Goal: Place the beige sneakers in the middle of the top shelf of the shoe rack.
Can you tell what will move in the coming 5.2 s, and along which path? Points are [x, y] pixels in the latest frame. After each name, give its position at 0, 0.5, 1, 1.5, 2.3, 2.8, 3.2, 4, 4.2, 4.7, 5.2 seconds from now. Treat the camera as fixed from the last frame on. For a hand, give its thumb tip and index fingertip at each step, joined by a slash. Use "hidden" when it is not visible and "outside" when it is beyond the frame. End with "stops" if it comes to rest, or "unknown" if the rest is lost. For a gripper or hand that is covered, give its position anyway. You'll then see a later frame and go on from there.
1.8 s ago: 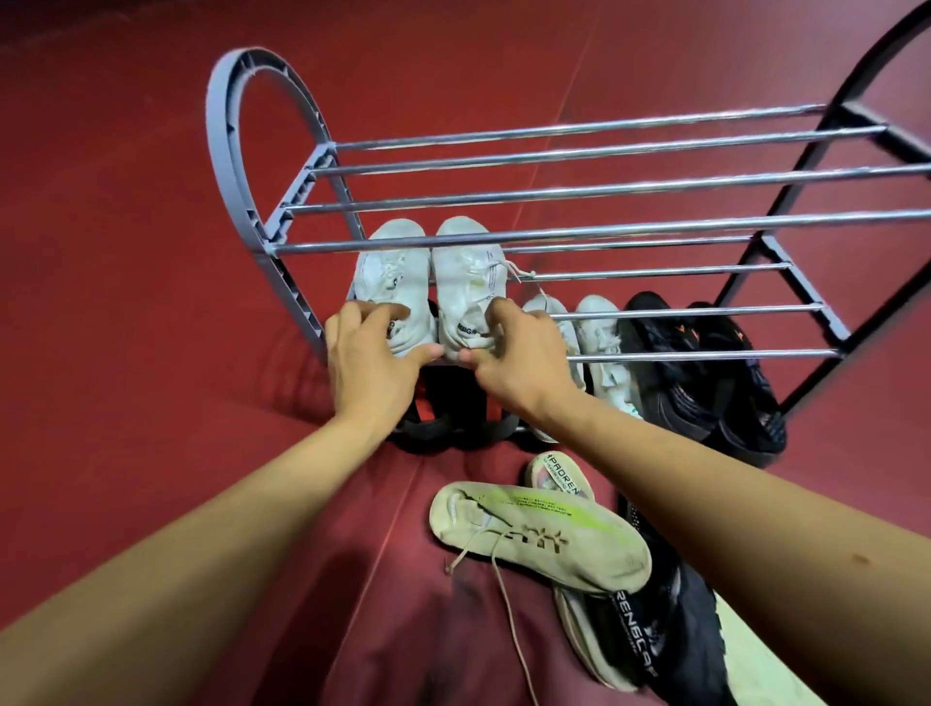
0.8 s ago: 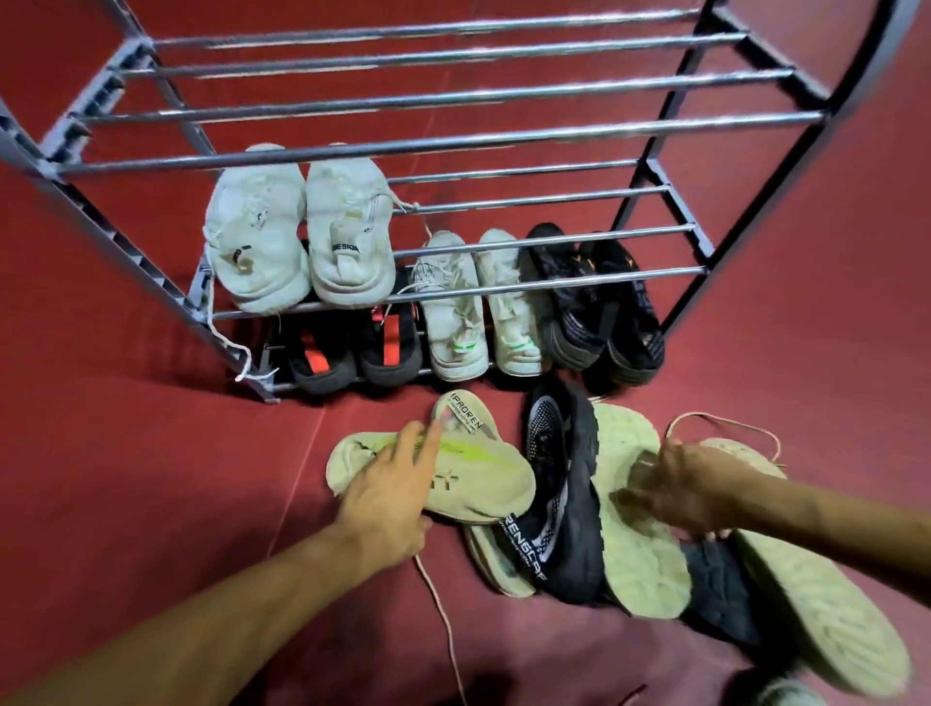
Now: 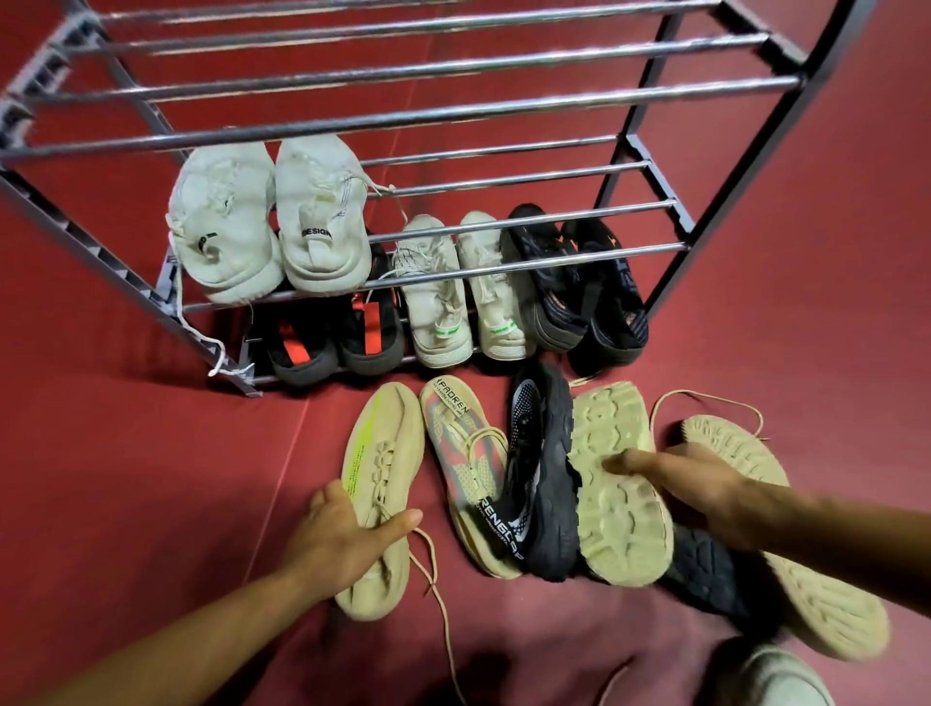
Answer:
beige sneaker with lime stripe: [378, 495] [386, 494] [379, 496] [431, 437] stops
beige sneaker with pink and grey pattern: [470, 475] [470, 475] [470, 475] [461, 465] [399, 542] [415, 538] [438, 432] [483, 222] [485, 221] [506, 203] [546, 186]
beige sneaker with pink and grey pattern: [618, 483] [560, 474] [567, 480] [544, 484] [551, 495] [533, 522] [554, 394] [586, 201] [579, 205] [604, 187] [642, 188]
left hand: [419, 512]/[349, 493] [424, 515]/[345, 494] [412, 498]/[351, 495] [498, 513]/[455, 531] [427, 464]/[449, 456] [415, 557]/[374, 577] unknown
right hand: [611, 472]/[627, 492] [537, 532]/[526, 475] [563, 471]/[593, 499] [561, 470]/[573, 507] [579, 490]/[572, 505] [541, 504]/[574, 533] [573, 417]/[561, 428] [608, 260]/[630, 193] [589, 277]/[611, 233] [600, 270]/[648, 229] [637, 279]/[679, 230]

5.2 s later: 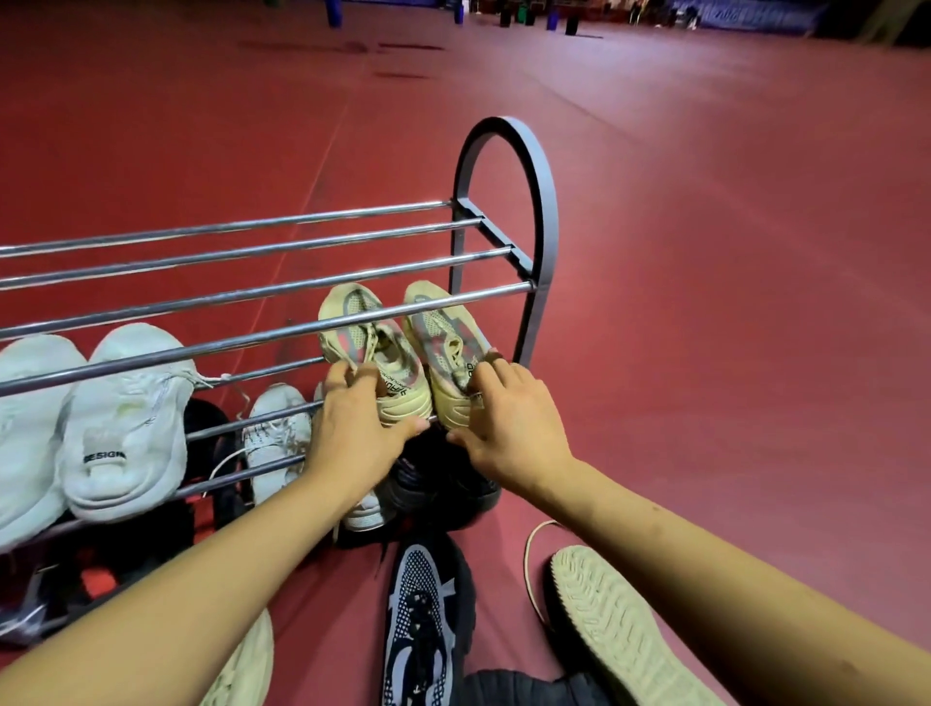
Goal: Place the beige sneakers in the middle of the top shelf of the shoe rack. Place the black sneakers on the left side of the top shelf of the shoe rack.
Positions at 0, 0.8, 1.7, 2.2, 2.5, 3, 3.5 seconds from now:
black sneaker with white pattern: [428, 622] [428, 622] outside outside outside outside outside
black sneaker with white pattern: [531, 689] [531, 689] [531, 689] outside outside outside outside
left hand: [431, 423]/[378, 373] [339, 602]/[338, 558] outside outside outside outside outside
right hand: [450, 441]/[476, 393] [494, 500]/[477, 458] outside outside/[485, 626] outside/[459, 695] outside outside

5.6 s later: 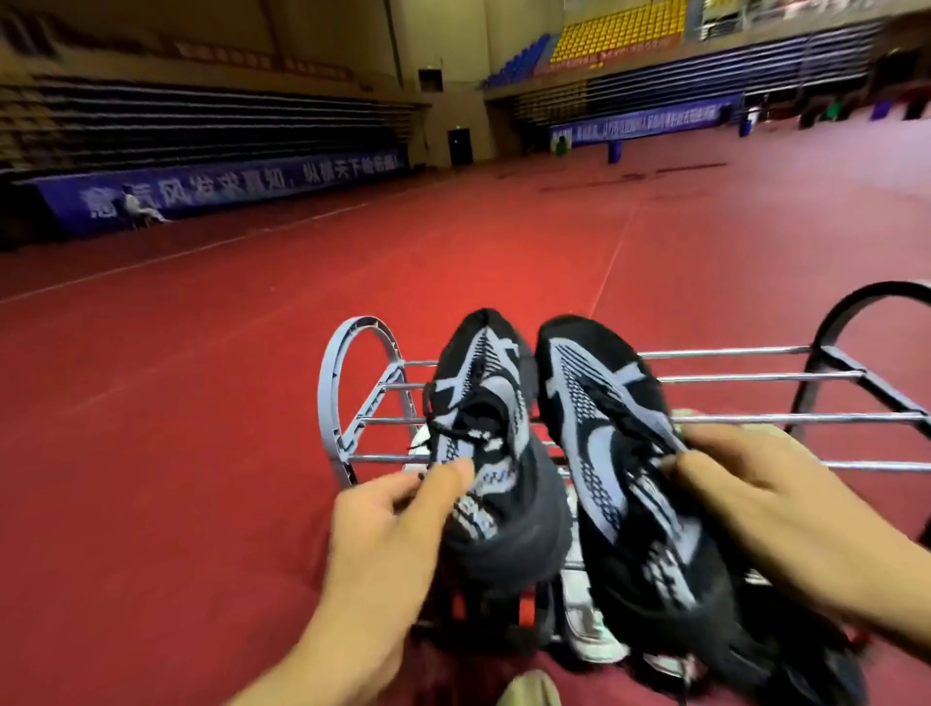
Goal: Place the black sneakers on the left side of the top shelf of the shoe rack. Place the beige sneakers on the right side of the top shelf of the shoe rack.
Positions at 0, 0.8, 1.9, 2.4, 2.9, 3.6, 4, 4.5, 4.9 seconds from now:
beige sneaker with lime stripe: [529, 690] [529, 690] [529, 690] outside outside outside outside outside [657, 602]
beige sneaker with lime stripe: outside outside outside outside outside outside outside outside [784, 600]
black sneaker with white pattern: hidden [448, 397] [411, 396] stops
black sneaker with white pattern: hidden [531, 393] [490, 397] stops

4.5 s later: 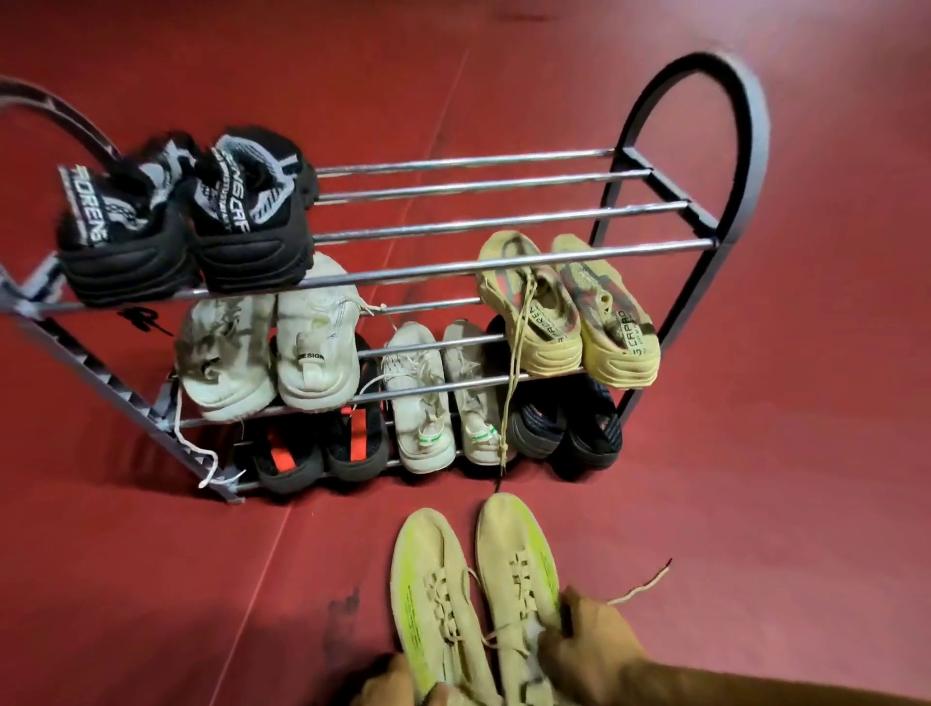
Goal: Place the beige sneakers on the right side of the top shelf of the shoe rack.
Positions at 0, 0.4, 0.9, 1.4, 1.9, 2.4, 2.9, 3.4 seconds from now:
beige sneaker with lime stripe: [418, 519] [431, 399] [454, 168] [484, 182] [559, 160] [579, 164] [576, 163] [541, 171]
beige sneaker with lime stripe: [546, 492] [553, 376] [566, 194] [590, 181] [656, 159] [669, 161] [668, 164] [626, 168]

